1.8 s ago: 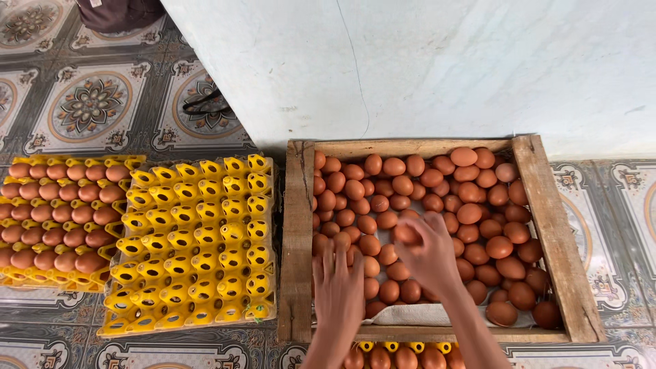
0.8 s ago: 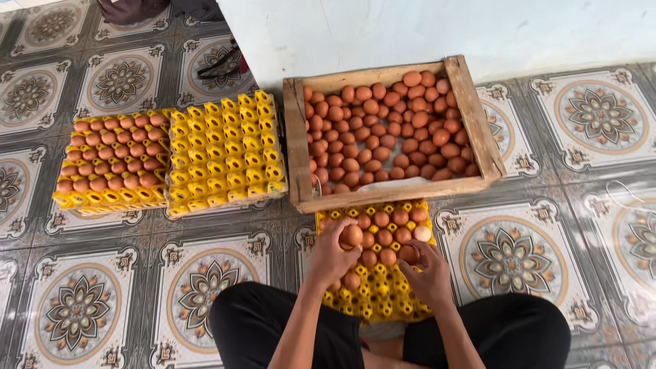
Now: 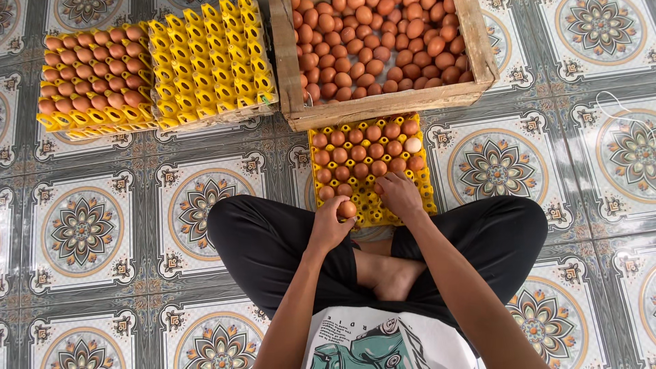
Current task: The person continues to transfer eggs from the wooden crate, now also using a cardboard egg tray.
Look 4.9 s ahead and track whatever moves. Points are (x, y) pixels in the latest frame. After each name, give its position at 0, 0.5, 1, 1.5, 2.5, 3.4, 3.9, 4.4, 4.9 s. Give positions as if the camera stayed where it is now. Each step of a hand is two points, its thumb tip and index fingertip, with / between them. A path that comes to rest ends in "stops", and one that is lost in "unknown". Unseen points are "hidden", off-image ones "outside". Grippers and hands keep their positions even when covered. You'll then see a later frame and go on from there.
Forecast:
brown egg: (346, 209) (359, 190) stops
brown egg: hidden hidden hidden hidden hidden (452, 93) (427, 171) (419, 183) (420, 195)
brown egg: hidden hidden hidden hidden hidden (409, 64) (378, 168) (382, 208) (393, 191)
left hand: (356, 218)/(350, 197) (363, 198)/(362, 182) (363, 201)/(365, 186) (365, 191)/(364, 183) (409, 40)/(412, 23) (416, 74)/(418, 55) (389, 181)/(379, 162) (395, 214)/(384, 198) (397, 200)/(397, 182)
right hand: (383, 195)/(378, 183) (397, 194)/(403, 200) (389, 195)/(393, 196) (401, 185)/(400, 192) (430, 50)/(436, 45) (443, 103)/(457, 85) (418, 181)/(430, 162) (417, 195)/(418, 177) (421, 191)/(422, 170)

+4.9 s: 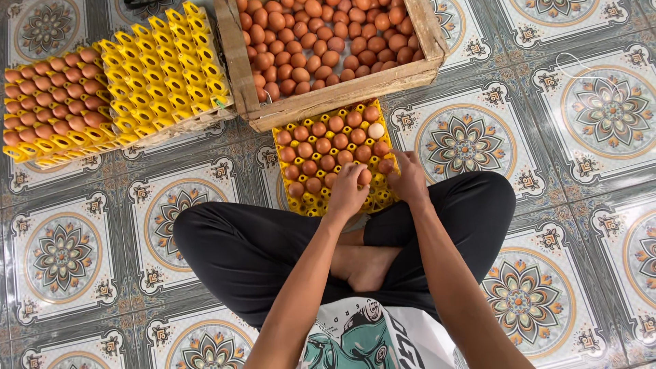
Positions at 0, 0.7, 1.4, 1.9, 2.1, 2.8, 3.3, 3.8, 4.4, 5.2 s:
brown egg: (393, 178) (388, 167) hidden hidden hidden (385, 165) stops
left hand: (368, 185)/(366, 168) (368, 177)/(369, 164) (318, 197)/(313, 185) (324, 189)/(323, 181) (325, 190)/(324, 184) (323, 188)/(330, 183) (313, 178)/(312, 168) (312, 176)/(313, 166) (314, 175)/(313, 165) (292, 158)/(286, 148)
right hand: (393, 173)/(391, 152) (383, 169)/(386, 162) (368, 178)/(372, 170) (355, 184)/(347, 177) (352, 182)/(349, 177) (381, 170)/(379, 165) (368, 173)/(370, 162) (364, 169)/(371, 150) (352, 173)/(350, 156) (379, 135)/(382, 123)

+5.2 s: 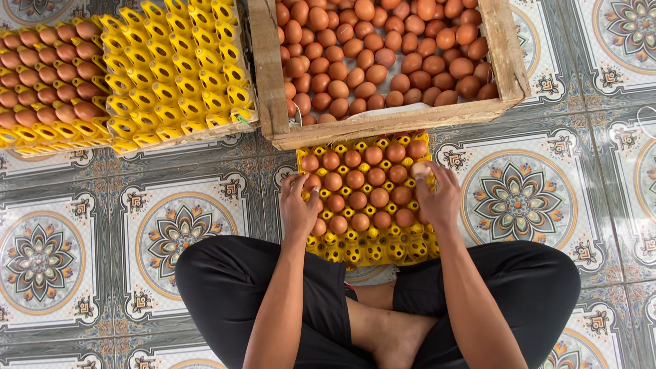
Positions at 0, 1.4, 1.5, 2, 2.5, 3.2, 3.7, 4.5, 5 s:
brown egg: hidden hidden hidden (422, 21) (430, 65) (415, 184) (372, 236) (355, 244) (343, 241)
brown egg: hidden hidden hidden hidden hidden (326, 198) hidden hidden (320, 245)
left hand: (314, 188)/(308, 174) (335, 160)/(334, 163) (335, 135)/(337, 131) (314, 35)/(327, 25) (322, 16)/(328, 9) (343, 206)/(328, 184) (326, 250)/(325, 233) (318, 247)/(324, 229) (312, 248)/(318, 237)
right hand: (420, 176)/(426, 162) (419, 43)/(419, 20) (417, 25)/(412, 6) (419, 27)/(411, 7) (420, 73)/(431, 53) (407, 187)/(416, 166) (365, 245)/(375, 222) (352, 252)/(352, 232) (343, 249)/(341, 232)

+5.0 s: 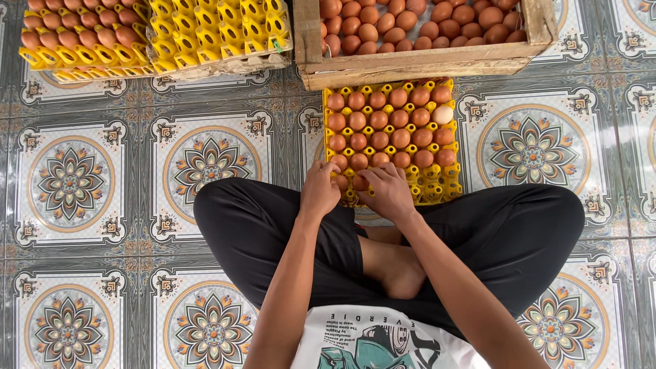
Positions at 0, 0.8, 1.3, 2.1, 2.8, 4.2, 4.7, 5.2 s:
brown egg: hidden hidden hidden hidden outside (405, 182) (397, 181) (399, 180)
brown egg: hidden hidden hidden hidden outside (367, 186) (383, 185) (383, 182)
left hand: (332, 186)/(338, 176) (339, 164)/(333, 178) (348, 111)/(352, 102) (333, 17)/(336, 13) outside (373, 192)/(364, 170) (380, 194)/(381, 176) (376, 192)/(380, 175)
right hand: (360, 190)/(360, 173) (358, 186)/(363, 187) (410, 33)/(409, 31) outside outside (396, 188)/(402, 173) (403, 191)/(399, 174) (417, 178)/(414, 166)

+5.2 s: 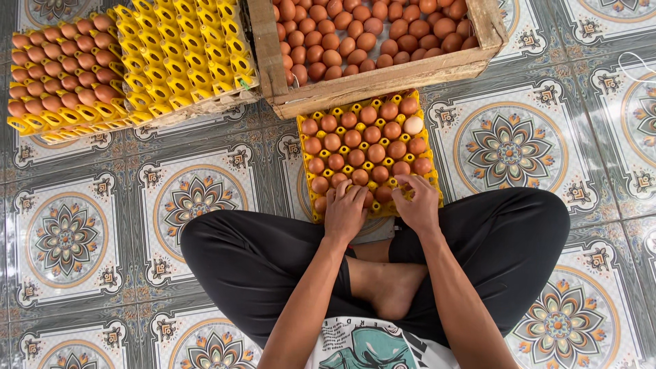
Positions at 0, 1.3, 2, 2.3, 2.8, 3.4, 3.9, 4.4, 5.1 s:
brown egg: hidden hidden (438, 27) (446, 14) (464, 30) (456, 163) (432, 186) stops
brown egg: hidden hidden (390, 55) (390, 43) (391, 16) (390, 169) (400, 205) (411, 189) (411, 188)
left hand: (364, 207)/(366, 190) (348, 87)/(349, 85) (385, 71)/(392, 67) (390, 63)/(394, 53) (396, 35)/(402, 22) (398, 187)/(394, 161) (407, 213)/(401, 191) (407, 197)/(412, 182) (407, 197)/(409, 182)
right hand: (400, 189)/(396, 178) (429, 62)/(431, 53) (430, 44)/(430, 40) (439, 31)/(430, 29) (454, 43)/(444, 40) (443, 178)/(446, 150) (432, 195)/(425, 176) (434, 194)/(424, 172) (439, 172)/(436, 157)

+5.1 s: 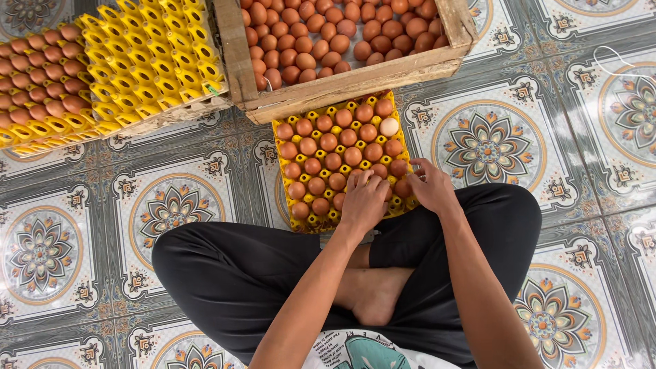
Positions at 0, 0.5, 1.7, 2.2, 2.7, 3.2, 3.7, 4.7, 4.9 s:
yellow plastic egg tray: (343, 162) (348, 162) (343, 173) (338, 172) (320, 178) (277, 195) (282, 189) (260, 194) (242, 197)
brown egg: (403, 188) (388, 197) stops
brown egg: (385, 193) (364, 202) stops
left hand: (384, 202)/(385, 186) (281, 185)/(278, 174) (283, 208)/(250, 181) (280, 205)/(250, 169) (259, 210)/(256, 188) (222, 231)/(218, 214) (218, 236)/(215, 217) (183, 226)/(195, 230) (158, 233)/(182, 239)
right hand: (414, 176)/(411, 160) (397, 141)/(402, 139) (382, 146)/(393, 144) (381, 156)/(391, 145) (350, 176)/(368, 154) (301, 202)/(311, 169) (313, 223)/(328, 177) (307, 208)/(306, 189) (283, 215)/(286, 197)

